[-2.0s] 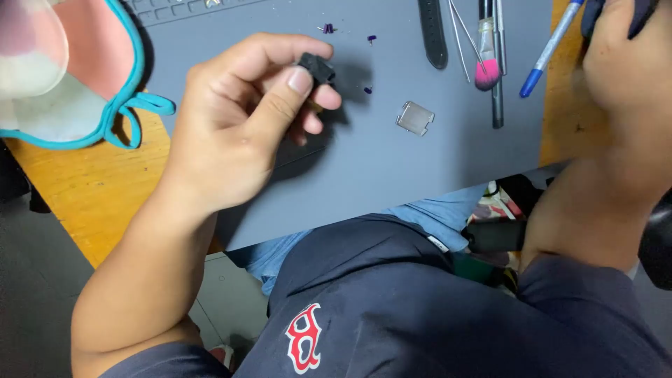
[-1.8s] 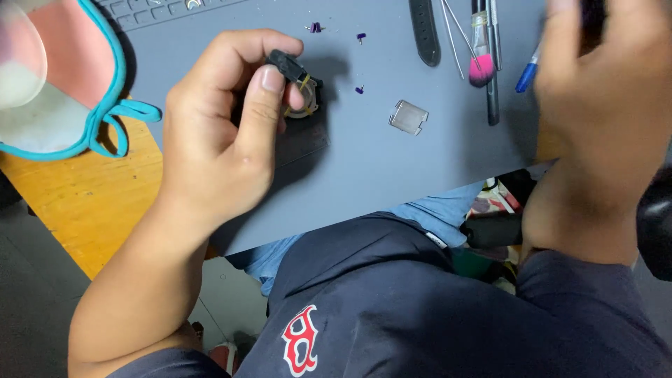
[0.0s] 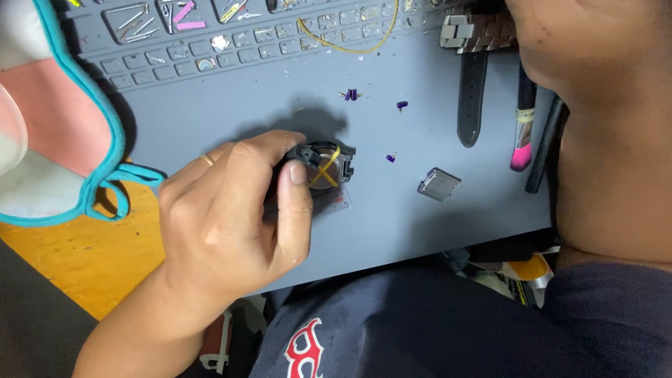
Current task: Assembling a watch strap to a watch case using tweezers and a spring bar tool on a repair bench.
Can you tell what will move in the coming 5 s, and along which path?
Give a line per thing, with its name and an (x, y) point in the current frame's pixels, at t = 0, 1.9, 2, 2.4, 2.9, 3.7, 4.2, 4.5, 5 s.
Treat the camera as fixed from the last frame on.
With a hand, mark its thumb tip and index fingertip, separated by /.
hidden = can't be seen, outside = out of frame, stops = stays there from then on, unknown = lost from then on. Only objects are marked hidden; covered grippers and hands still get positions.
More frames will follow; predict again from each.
black watch case with yellow rubber band: (327, 168) (323, 193) (330, 192) (326, 202) (322, 201) (327, 195) stops
black rubber watch strap: (300, 160) (314, 181) (321, 178) (309, 169) (306, 171) hidden hidden hidden hidden
metal tweezers: hidden hidden hidden (425, 239) (408, 213) (414, 211) stops
left hand: (287, 162)/(296, 145) (302, 185)/(295, 180) (311, 185)/(292, 186) (297, 178)/(287, 171) (287, 165)/(276, 170) (288, 160)/(278, 169) (289, 162)/(279, 172) stops

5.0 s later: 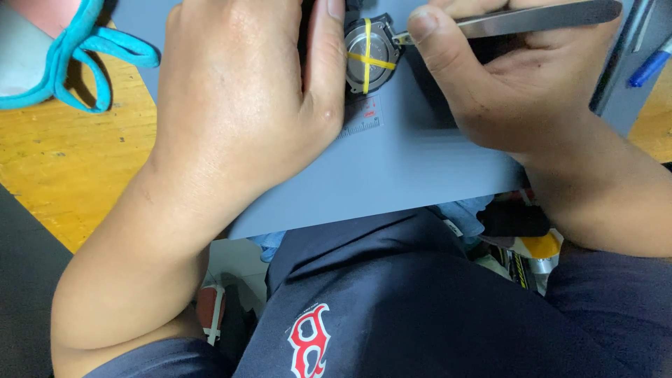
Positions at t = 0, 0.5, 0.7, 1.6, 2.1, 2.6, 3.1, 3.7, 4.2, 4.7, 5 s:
black watch case with yellow rubber band: (369, 57) (371, 58) (370, 57) (393, 32) stops
black rubber watch strap: hidden hidden hidden (380, 65) (365, 75) (354, 69) (365, 104) (365, 111) (376, 94) (405, 109) (412, 119)
metal tweezers: (510, 22) (512, 21) (513, 20) (572, 19) (574, 15) (657, 28) (517, 137) (492, 140) (499, 106) (458, 137) (457, 147)
small metal spring bar: hidden hidden hidden (424, 74) (420, 74) (419, 71) (425, 121) (415, 120) (435, 107) (443, 133) (445, 149)
left hand: outside/(309, 9) outside/(306, 18) outside/(308, 13) (390, 57)/(362, 90) (386, 64)/(348, 90) (383, 56)/(388, 76) (397, 95)/(396, 127) (391, 108)/(376, 140) (408, 93)/(418, 102) (424, 116)/(406, 143) (425, 126)/(410, 150)
right hand: (418, 1)/(434, 46) outside/(432, 43) outside/(436, 48) (488, 3)/(478, 65) (478, 10)/(468, 59) outside/(516, 17) (421, 139)/(420, 65) (421, 133)/(411, 78) (484, 114)/(480, 88) (463, 142)/(455, 121) (467, 153)/(457, 129)

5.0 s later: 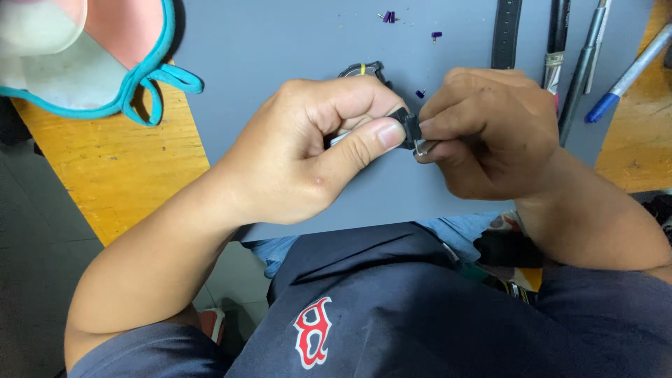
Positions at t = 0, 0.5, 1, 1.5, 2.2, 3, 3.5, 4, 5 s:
black watch case with yellow rubber band: (363, 76) (363, 76) (363, 76) (363, 76) (378, 83) (380, 89) (381, 96) (382, 97) (380, 88)
black rubber watch strap: (391, 124) (391, 124) (400, 103) (461, 102) (438, 101) (439, 91) (444, 98) stops
metal tweezers: (428, 150) (436, 148) (501, 80) hidden hidden (457, 65) stops
left hand: (398, 127)/(391, 148) (399, 128)/(401, 139) (398, 113)/(414, 93) (396, 121)/(402, 42) (395, 95)/(382, 66) (395, 98)/(389, 68) (397, 108)/(391, 76) (397, 109)/(391, 79) (395, 98)/(385, 80)
right hand: (432, 152)/(429, 137) (439, 140)/(433, 126) (472, 62)/(492, 45) (471, 76)/(469, 47) (442, 80)/(459, 67) (431, 83)/(450, 84) (419, 85)/(426, 88) (412, 88)/(424, 97) (423, 84)/(433, 86)

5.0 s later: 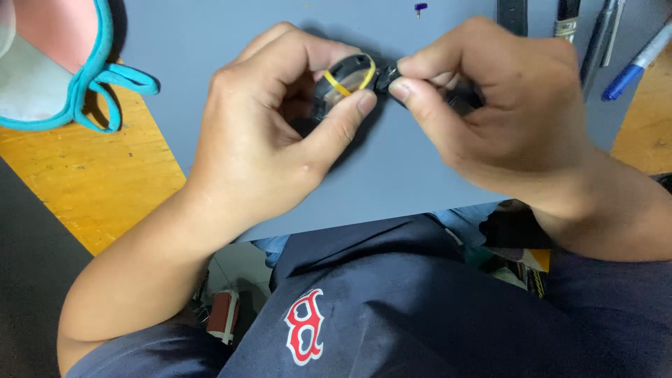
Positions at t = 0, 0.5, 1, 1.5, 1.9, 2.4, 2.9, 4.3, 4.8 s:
black watch case with yellow rubber band: (346, 84) (310, 67) (304, 74) (315, 73) (316, 69) (282, 32) (276, 35) (345, 96) (350, 101)
black rubber watch strap: (436, 89) (410, 120) (358, 130) (462, 84) (549, 92) (409, 136) (351, 160) (469, 87) (470, 89)
left hand: (368, 94)/(353, 74) (382, 112)/(349, 28) (371, 92)/(337, 39) (341, 80)/(346, 50) (345, 86)/(331, 18) (313, 59)/(302, 17) (315, 61)/outside (374, 101)/(366, 45) (373, 106)/(365, 54)
right hand: (406, 70)/(417, 73) (408, 79)/(441, 59) (383, 101)/(412, 82) (453, 45)/outside (459, 98)/(508, 32) (433, 195)/(373, 107) (400, 213)/(329, 109) (403, 84)/(428, 65) (404, 79)/(434, 64)

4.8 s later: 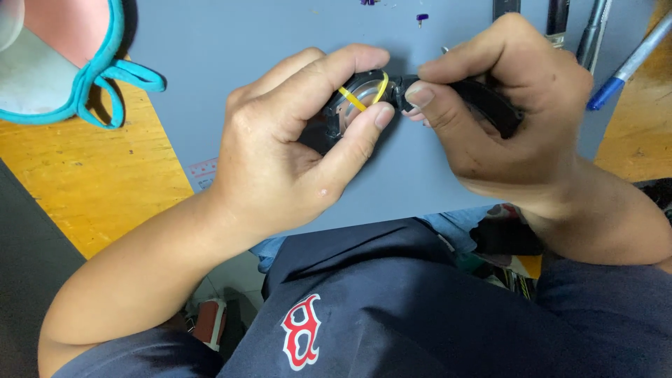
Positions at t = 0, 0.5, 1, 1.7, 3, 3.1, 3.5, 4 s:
black watch case with yellow rubber band: (362, 102) (362, 101) (358, 93) (355, 91) (357, 98) (351, 91) (345, 86) (341, 96)
black rubber watch strap: (470, 94) (473, 97) (476, 93) (471, 111) (438, 139) (439, 143) (438, 130) (442, 130)
left hand: (383, 107)/(378, 59) (387, 108)/(381, 59) (382, 98)/(374, 48) (382, 104)/(369, 51) (384, 105)/(374, 55) (381, 102)/(370, 50) (378, 106)/(368, 45) (365, 104)/(360, 50)
right hand: (409, 84)/(438, 71) (417, 79)/(444, 71) (418, 81)/(441, 67) (424, 86)/(426, 59) (407, 98)/(406, 99) (408, 105)/(402, 96) (402, 98)/(408, 91) (396, 104)/(408, 98)

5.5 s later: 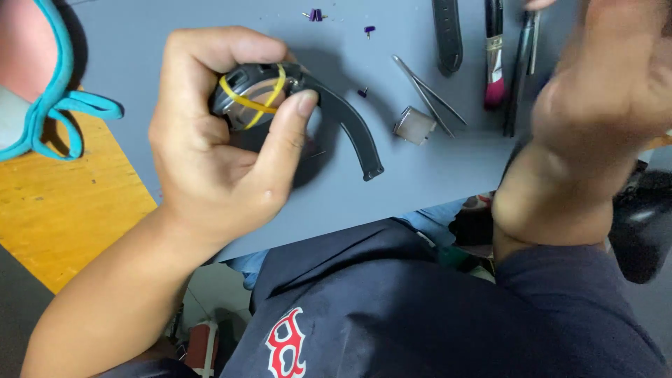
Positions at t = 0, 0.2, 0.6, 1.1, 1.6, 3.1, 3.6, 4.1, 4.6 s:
black watch case with yellow rubber band: (253, 94) (263, 102) (274, 106) (270, 116) (251, 120) (265, 110) (272, 113) (273, 116) (260, 108)
black rubber watch strap: (350, 119) (348, 127) (358, 133) (352, 150) (338, 155) (313, 96) (318, 98) (326, 102) (325, 105)
dark gray spring bar tool: (519, 68) (519, 68) (519, 68) (538, 34) outside (440, 195) (433, 210) (453, 215) (460, 201)
left hand: (302, 92)/(266, 55) (309, 102)/(274, 63) (316, 105)/(288, 71) (308, 120)/(285, 81) (295, 128)/(268, 85) (306, 114)/(277, 69) (310, 121)/(285, 69) (316, 125)/(287, 75) (309, 109)/(277, 70)
right hand: (603, 25)/outside outside/(650, 54) (518, 63)/(548, 58) (532, 85)/(548, 49) outside (336, 136)/(342, 133) (357, 133)/(335, 142) (370, 152)/(358, 152) (352, 146)/(355, 133)

